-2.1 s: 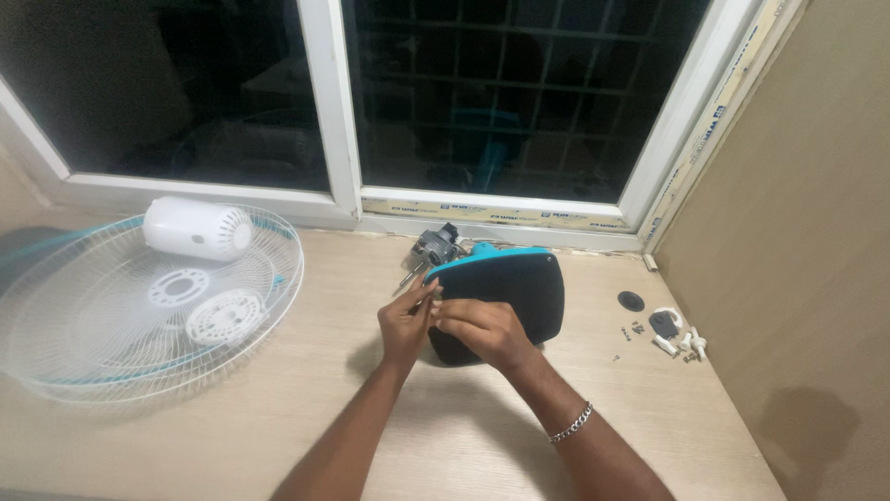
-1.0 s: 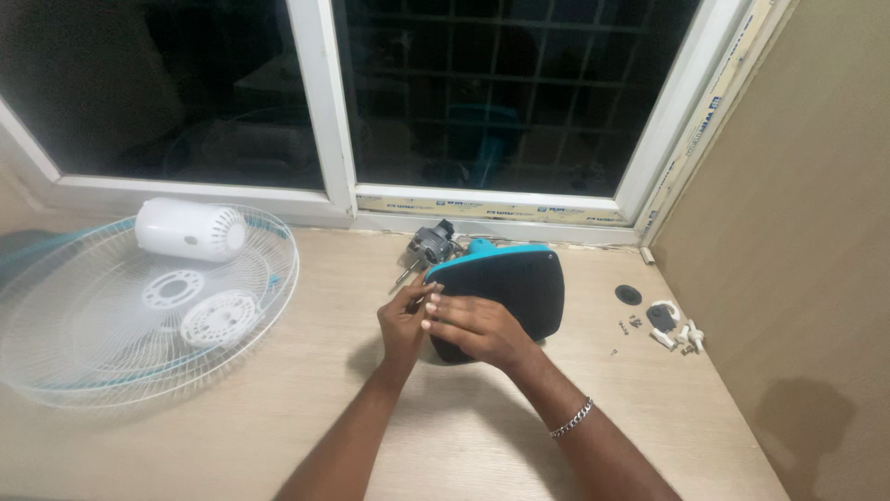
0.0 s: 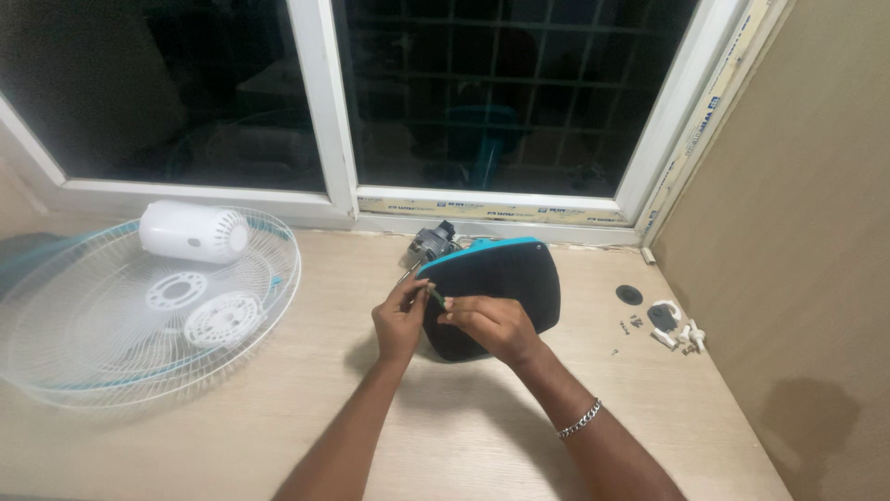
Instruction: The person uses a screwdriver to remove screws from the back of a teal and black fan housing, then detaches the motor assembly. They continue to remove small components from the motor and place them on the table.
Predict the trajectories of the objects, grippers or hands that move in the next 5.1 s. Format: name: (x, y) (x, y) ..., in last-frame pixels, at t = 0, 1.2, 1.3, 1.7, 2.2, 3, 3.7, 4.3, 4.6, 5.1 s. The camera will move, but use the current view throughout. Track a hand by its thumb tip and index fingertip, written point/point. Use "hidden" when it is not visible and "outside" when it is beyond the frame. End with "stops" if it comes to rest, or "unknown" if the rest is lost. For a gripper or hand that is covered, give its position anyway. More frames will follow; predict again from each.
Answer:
teal and black fan base: (492, 292) (497, 293) (495, 292) (497, 291) (493, 292) (472, 242) (485, 252) (490, 255) stops
green-handled screwdriver: (439, 298) (633, 315) (647, 316) (638, 340) (615, 342) (534, 319) (516, 329) (509, 330) (510, 329) (522, 312)
small metal screw: (615, 352) hidden hidden hidden (602, 349) (505, 314) (489, 327) (488, 325) (486, 325) (476, 321)
left hand: (424, 289)/(425, 275) (459, 301)/(445, 287) (459, 301)/(443, 290) (463, 306)/(445, 288) (455, 304)/(443, 283) (453, 283)/(455, 283) (466, 293)/(448, 284) (470, 296)/(453, 282) (468, 294)/(452, 278) (463, 294)/(453, 282)
right hand: (446, 319)/(453, 317) (646, 310)/(633, 281) (638, 313)/(625, 293) (616, 351)/(613, 338) (602, 341)/(601, 347) (511, 320)/(504, 313) (491, 327)/(488, 326) (490, 326)/(488, 326) (490, 325)/(494, 333) (514, 311)/(507, 298)

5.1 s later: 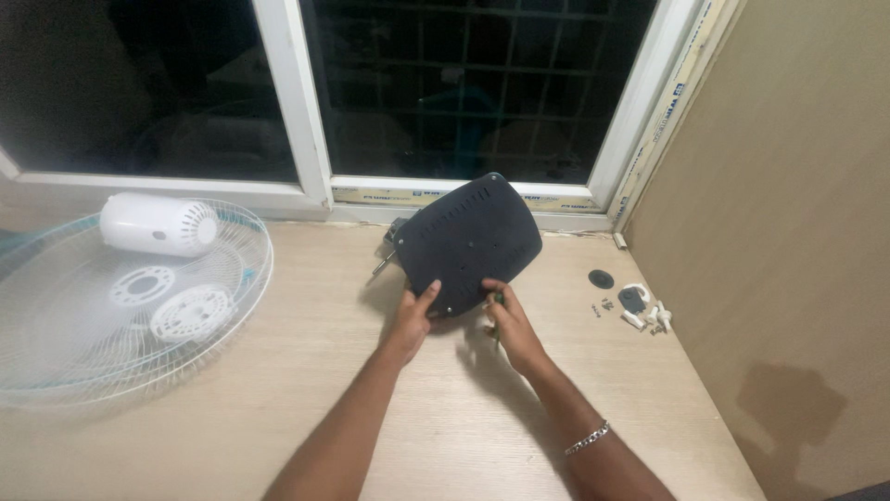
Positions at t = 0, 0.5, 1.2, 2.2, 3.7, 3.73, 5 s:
teal and black fan base: (467, 246) (490, 254) (496, 259) (479, 248) stops
green-handled screwdriver: (496, 299) (479, 321) (477, 324) (490, 300) (475, 311) stops
right hand: (488, 298)/(481, 286) (456, 326)/(467, 313) (454, 329)/(464, 322) (487, 305)/(485, 293) (466, 318)/(462, 300) (466, 317)/(463, 297) (467, 326)/(463, 310)

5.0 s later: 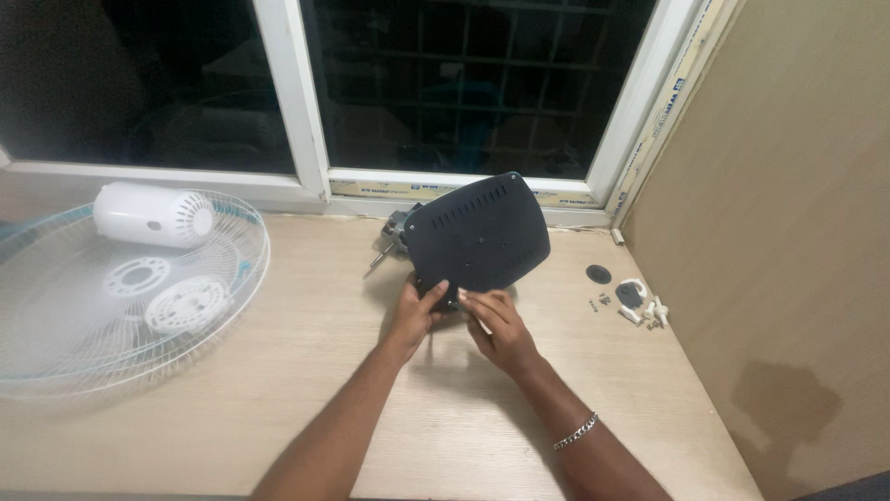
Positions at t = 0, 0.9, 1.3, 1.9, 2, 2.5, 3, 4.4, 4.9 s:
teal and black fan base: (476, 238) (475, 237) (474, 237) (472, 238) (472, 239) (480, 250) (484, 254) (473, 242) (479, 252)
right hand: (464, 318)/(461, 302) (460, 322)/(457, 312) (458, 325)/(455, 314) (456, 326)/(460, 318) (453, 322)/(463, 315) (463, 326)/(473, 316) (471, 318)/(464, 326) (476, 328)/(479, 331) (466, 322)/(469, 327)

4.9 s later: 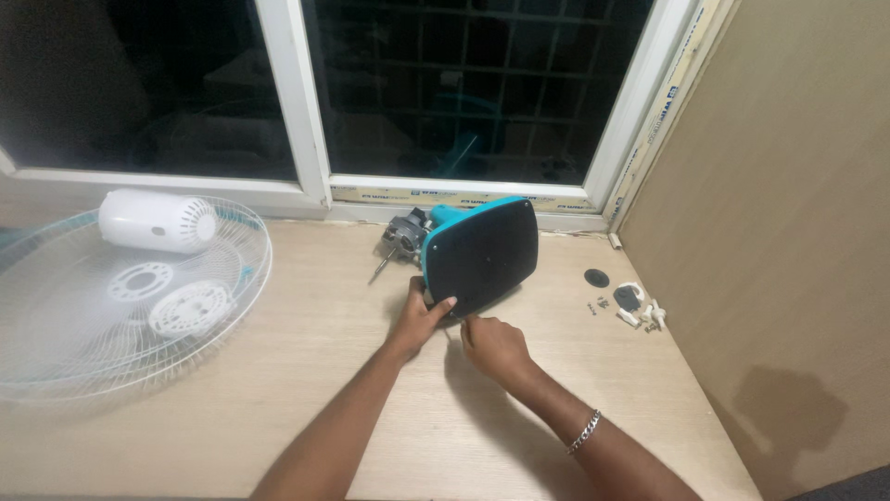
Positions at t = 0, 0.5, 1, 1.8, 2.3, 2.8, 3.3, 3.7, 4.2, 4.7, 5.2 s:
teal and black fan base: (480, 257) (479, 252) (480, 255) (485, 258) (488, 259) (489, 269) (471, 272) (453, 274) (453, 272) (421, 296) (378, 304)
green-handled screwdriver: (466, 326) (464, 325) (464, 327) (458, 329) (458, 331) (500, 321) (587, 305) (589, 341) (586, 336) stops
left hand: (454, 298)/(436, 277) (455, 297)/(435, 276) (454, 298)/(437, 278) (454, 297)/(438, 282) (454, 300)/(436, 282) (445, 295)/(437, 281) (424, 293)/(417, 275) (405, 289)/(399, 271) (411, 282)/(398, 262) (358, 265)/(373, 254) (332, 266)/(314, 240)
right hand: (467, 327)/(470, 332) (464, 327)/(460, 324) (468, 333)/(471, 332) (460, 323)/(451, 336) (456, 319)/(456, 326) (498, 306)/(486, 314) (577, 306)/(586, 291) (576, 324)/(590, 313) (551, 297)/(559, 274) (478, 357)/(480, 312) (440, 347)/(432, 314)

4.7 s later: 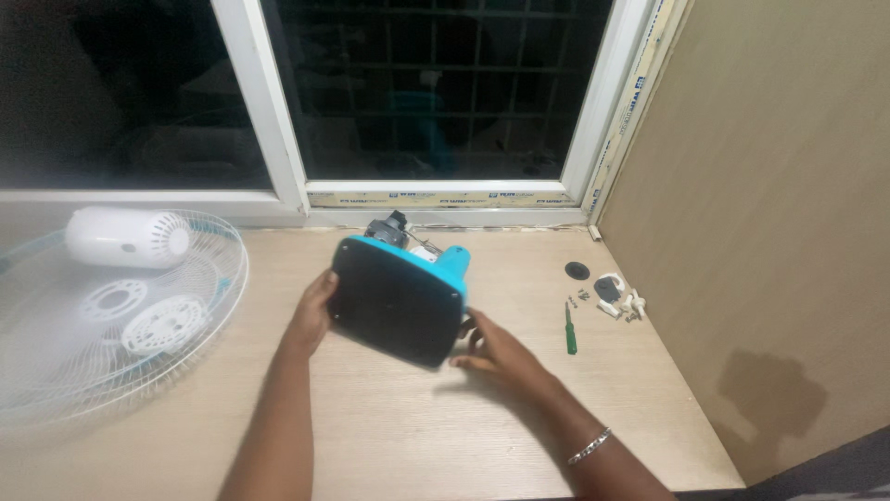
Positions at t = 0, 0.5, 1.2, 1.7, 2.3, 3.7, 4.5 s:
teal and black fan base: (399, 299) (355, 310) (336, 303) (314, 295) (322, 302) (298, 297) (297, 289)
grey metal fan motor: (388, 231) (388, 231) (388, 231) (388, 231) (375, 233) (475, 294) (495, 291)
left hand: (334, 272)/(351, 260) (306, 274)/(287, 249) (352, 327)/(371, 297) (392, 329)/(403, 300) (408, 322)/(407, 292) (398, 329)/(379, 309) (348, 283)/(351, 283)
right hand: (455, 357)/(457, 313) (420, 350)/(411, 316) (419, 317)/(427, 285) (433, 262)/(430, 242) (393, 256)/(393, 221) (451, 314)/(455, 296) (412, 333)/(419, 310)

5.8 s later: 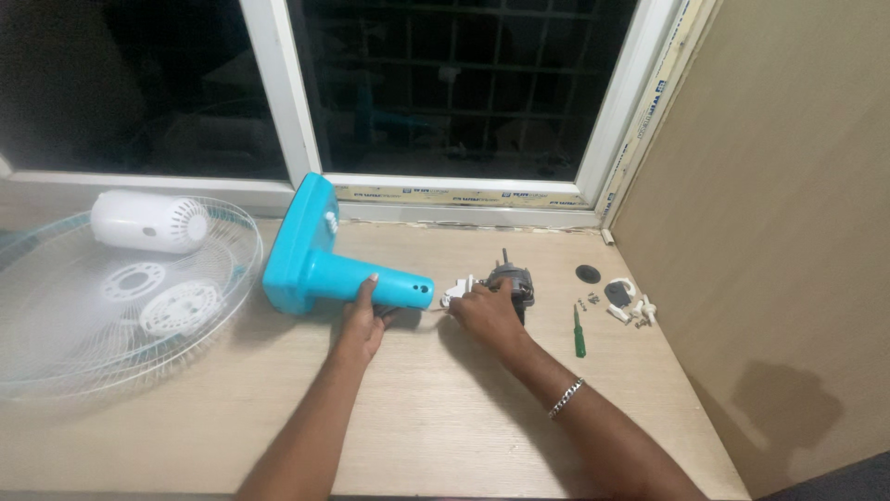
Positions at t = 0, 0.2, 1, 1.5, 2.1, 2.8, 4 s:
teal and black fan base: (324, 264) (331, 263) (323, 272) (334, 273) (347, 273) (350, 272) (346, 263)
left hand: (374, 279)/(376, 277) (379, 280)/(377, 276) (376, 276)/(374, 274) (382, 279)/(384, 276) (397, 284)/(394, 281) (402, 286)/(404, 292) (468, 326)/(475, 283)
right hand: (456, 312)/(454, 314) (455, 303)/(457, 311) (453, 296)/(451, 290) (451, 299)/(451, 295) (500, 271)/(512, 256) (496, 319)/(510, 269) (482, 316)/(506, 273)

